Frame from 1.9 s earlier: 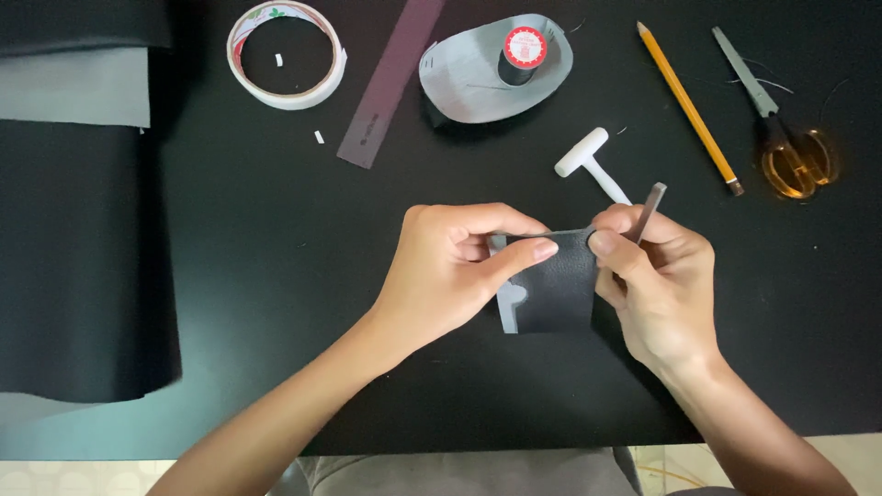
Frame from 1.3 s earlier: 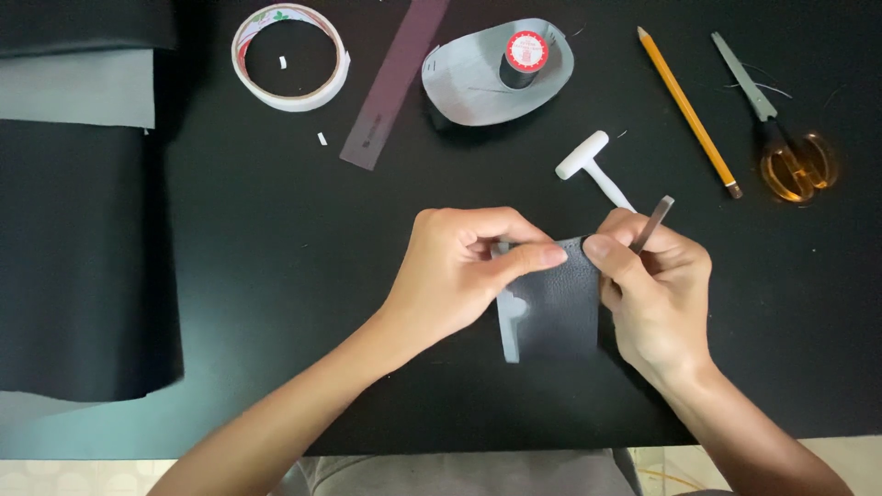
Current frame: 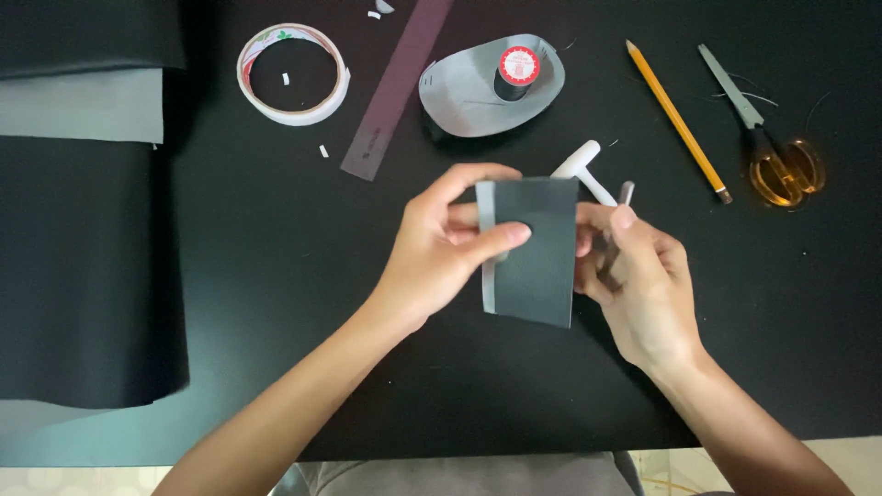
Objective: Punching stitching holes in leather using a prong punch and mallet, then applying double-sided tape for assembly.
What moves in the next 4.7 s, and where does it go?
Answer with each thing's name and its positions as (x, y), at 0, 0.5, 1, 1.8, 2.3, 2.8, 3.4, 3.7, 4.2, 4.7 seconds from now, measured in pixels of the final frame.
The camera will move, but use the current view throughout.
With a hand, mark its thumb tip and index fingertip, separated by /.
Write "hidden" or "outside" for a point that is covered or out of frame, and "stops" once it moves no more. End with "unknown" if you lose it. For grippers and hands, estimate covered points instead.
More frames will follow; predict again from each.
black leather card holder with grey edge: (529, 252) (537, 227) (519, 238) (515, 234) (511, 243) (508, 237) (517, 262) (514, 231) (531, 211) (495, 264)
metal prong punch: (617, 223) (646, 277) (592, 284) (590, 302) (573, 302) (542, 300) (620, 224) (625, 224) (626, 230) (612, 221)
left hand: (524, 236)/(517, 185) (479, 210)/(512, 212) (500, 285)/(513, 266) (477, 303)/(509, 296) (426, 273)/(455, 284) (419, 244)/(443, 230) (490, 235)/(495, 224) (467, 216)/(492, 200) (464, 229)/(480, 202) (452, 233)/(477, 222)
right hand: (611, 220)/(567, 232) (599, 233)/(598, 231) (573, 280)/(549, 240) (579, 278)/(556, 262) (535, 293)/(537, 251) (542, 258)/(525, 273) (570, 222)/(575, 252) (573, 216)/(571, 242) (588, 198)/(594, 247) (573, 222)/(553, 232)

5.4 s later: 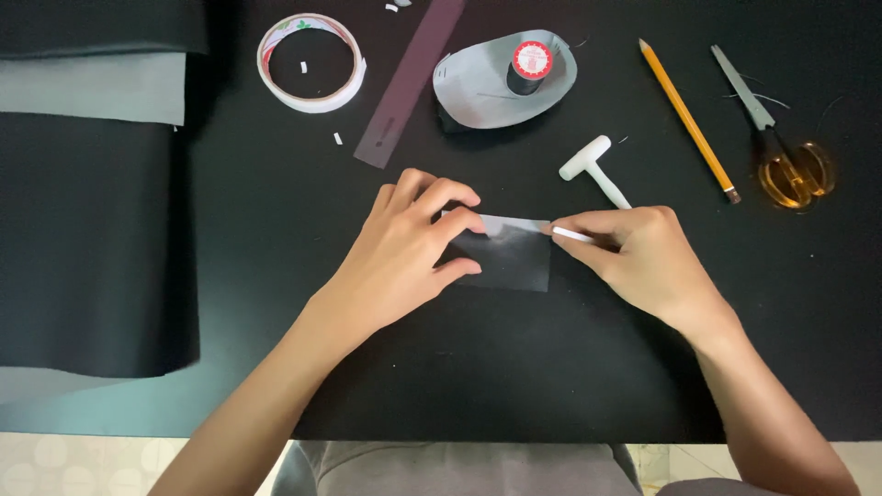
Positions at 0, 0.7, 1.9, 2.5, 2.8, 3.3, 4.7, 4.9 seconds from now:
black leather card holder with grey edge: (498, 252) (523, 258) (529, 264) (528, 261) (526, 262) (526, 262) (499, 255) (499, 257)
metal prong punch: (590, 240) (600, 236) (609, 236) (608, 236) (607, 238) (612, 247) (589, 293) (587, 294)
left hand: (473, 264)/(477, 232) (528, 264)/(529, 240) (540, 242)/(542, 243) (535, 236)/(534, 238) (538, 238)/(540, 238) (546, 237)/(548, 236) (549, 326)/(551, 266) (544, 329)/(548, 269)
right hand: (561, 243)/(553, 229) (586, 248)/(561, 233) (592, 245)/(560, 230) (590, 241)/(569, 240) (588, 244)/(568, 238) (581, 261)/(564, 230) (574, 290)/(555, 248) (567, 294)/(553, 234)

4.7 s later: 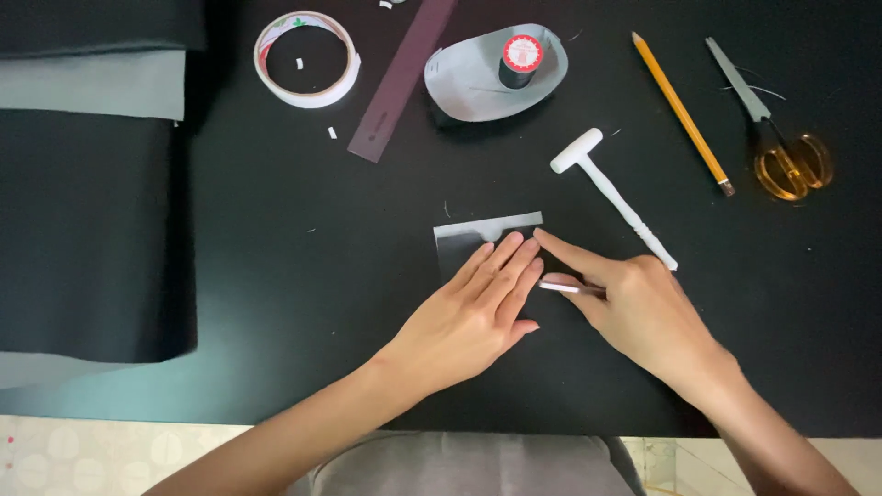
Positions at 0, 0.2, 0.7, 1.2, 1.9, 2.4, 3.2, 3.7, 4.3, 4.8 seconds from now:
black leather card holder with grey edge: (489, 251) (490, 252) (488, 255) (470, 259) (485, 264) (488, 268) (485, 261) stops
metal prong punch: (579, 288) (577, 289) (574, 287) (507, 246) (570, 220) (542, 218) (548, 317) (545, 314) (547, 309) (552, 325)
left hand: (538, 321)/(539, 261) (534, 323)/(537, 264) (451, 305)/(442, 268) (456, 286)/(437, 244) (450, 289)/(446, 231) (449, 285)/(474, 252) (525, 329)/(460, 234) (507, 303)/(441, 224) (488, 280)/(449, 223) (511, 368)/(510, 290)
right hand: (564, 285)/(545, 243) (557, 290)/(543, 229) (548, 294)/(532, 223) (495, 261)/(472, 228) (547, 239)/(543, 238) (513, 224)/(498, 213) (561, 318)/(527, 273) (556, 317)/(526, 272) (560, 312)/(528, 270) (576, 322)/(518, 280)

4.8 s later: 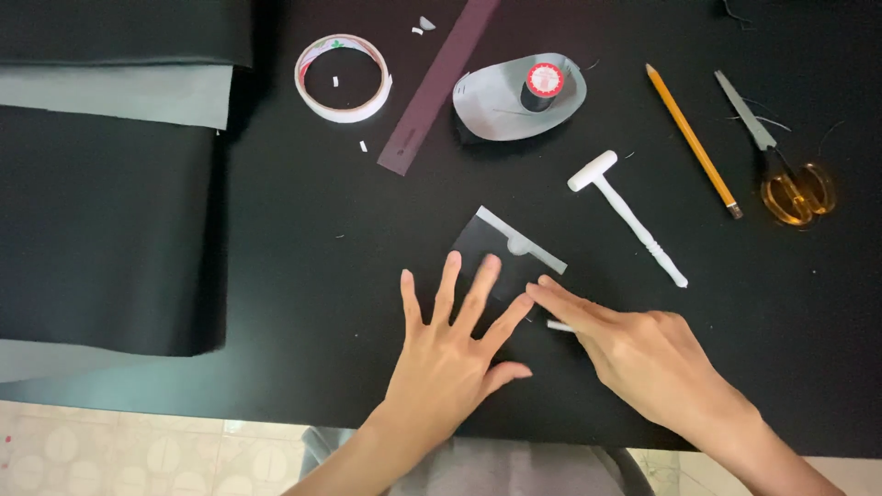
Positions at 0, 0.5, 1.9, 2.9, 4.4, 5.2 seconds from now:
black leather card holder with grey edge: (507, 265) (505, 263) (532, 270) (510, 268) (520, 249) (519, 247)
metal prong punch: (571, 328) (597, 304) (616, 280) (602, 246) (651, 221) (642, 234)
left hand: (529, 369)/(532, 292) (519, 376)/(538, 311) (535, 285)/(539, 272) (508, 217)/(508, 247) (549, 361)/(575, 277) (538, 331)/(544, 280)
right hand: (594, 327)/(540, 284) (600, 314)/(563, 263) (564, 274)/(559, 270) (552, 262)/(549, 254) (666, 199)/(648, 221) (654, 219)/(632, 234)

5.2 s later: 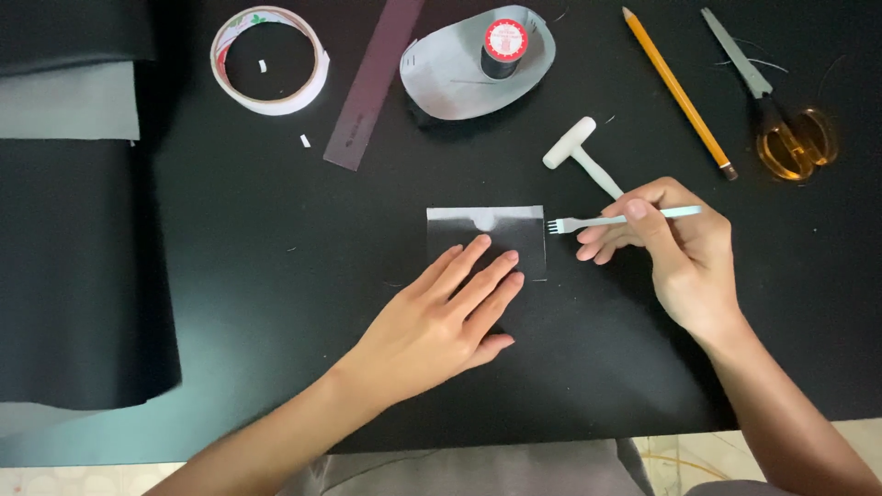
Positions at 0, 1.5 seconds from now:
black leather card holder with grey edge: (485, 244) (511, 249)
metal prong punch: (622, 219) (628, 202)

